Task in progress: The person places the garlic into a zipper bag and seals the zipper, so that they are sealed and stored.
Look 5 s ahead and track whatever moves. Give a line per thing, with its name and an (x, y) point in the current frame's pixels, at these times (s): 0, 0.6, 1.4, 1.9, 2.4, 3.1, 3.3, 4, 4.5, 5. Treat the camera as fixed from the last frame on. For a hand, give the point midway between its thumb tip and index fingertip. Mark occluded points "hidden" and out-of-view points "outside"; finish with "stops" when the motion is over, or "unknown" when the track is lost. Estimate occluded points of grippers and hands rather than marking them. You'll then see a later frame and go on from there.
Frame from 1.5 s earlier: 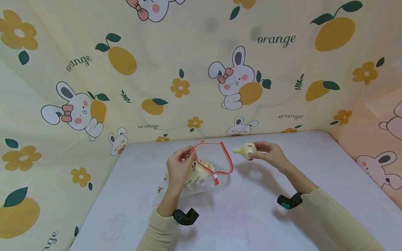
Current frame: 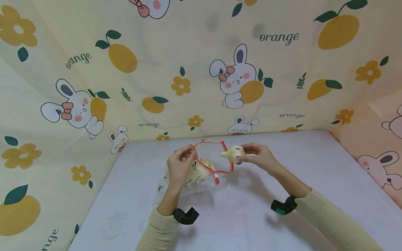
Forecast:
white garlic bulb: (236, 153) (227, 156) (220, 157) (216, 156) (211, 157) stops
left hand: (199, 149) (199, 149) (199, 149) (200, 149) (200, 149) (200, 148) (200, 148) (200, 149) (200, 149) (206, 154)
right hand: (242, 153) (233, 155) (227, 155) (223, 154) (225, 156) (237, 161) (239, 164) (235, 168) stops

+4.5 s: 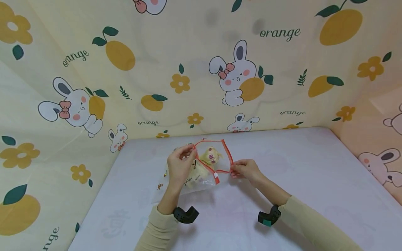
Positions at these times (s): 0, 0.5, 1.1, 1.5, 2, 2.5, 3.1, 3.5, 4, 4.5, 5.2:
left hand: (199, 148) (206, 152) (218, 158) (224, 162) (228, 163) (230, 164) (233, 168) (233, 182) (236, 212) (235, 220) (245, 215)
right hand: (234, 166) (234, 163) (234, 161) (235, 161) (234, 160) (234, 161) (238, 164) (242, 173) (245, 188) (242, 206) (243, 206)

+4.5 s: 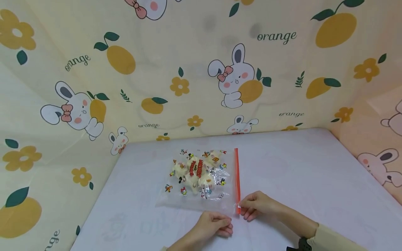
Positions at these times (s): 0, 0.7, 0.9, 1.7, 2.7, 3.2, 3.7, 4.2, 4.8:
left hand: (236, 221) (245, 216) (247, 213) (247, 207) (248, 206) stops
right hand: (242, 207) (243, 207) (243, 206) (243, 205) (242, 204) (241, 201) (241, 196) (240, 193) (241, 189)

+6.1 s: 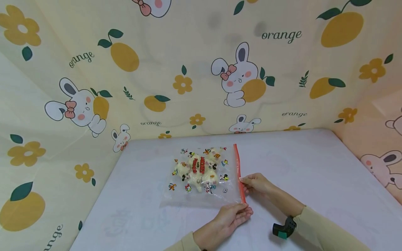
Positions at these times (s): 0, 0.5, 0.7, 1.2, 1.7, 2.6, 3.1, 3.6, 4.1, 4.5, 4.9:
right hand: (242, 183) (242, 182) (241, 181) (241, 178) (241, 176) (241, 174) (241, 172) (240, 171) stops

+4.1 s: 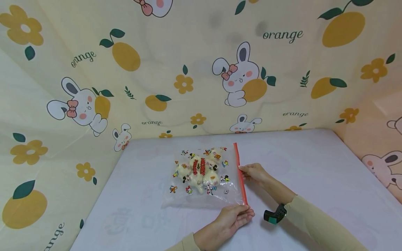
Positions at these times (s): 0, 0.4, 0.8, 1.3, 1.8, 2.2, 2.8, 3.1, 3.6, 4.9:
right hand: (241, 170) (241, 168) (241, 168) (241, 167) (241, 166) (241, 165) (241, 163) (241, 162) (241, 159) (241, 155)

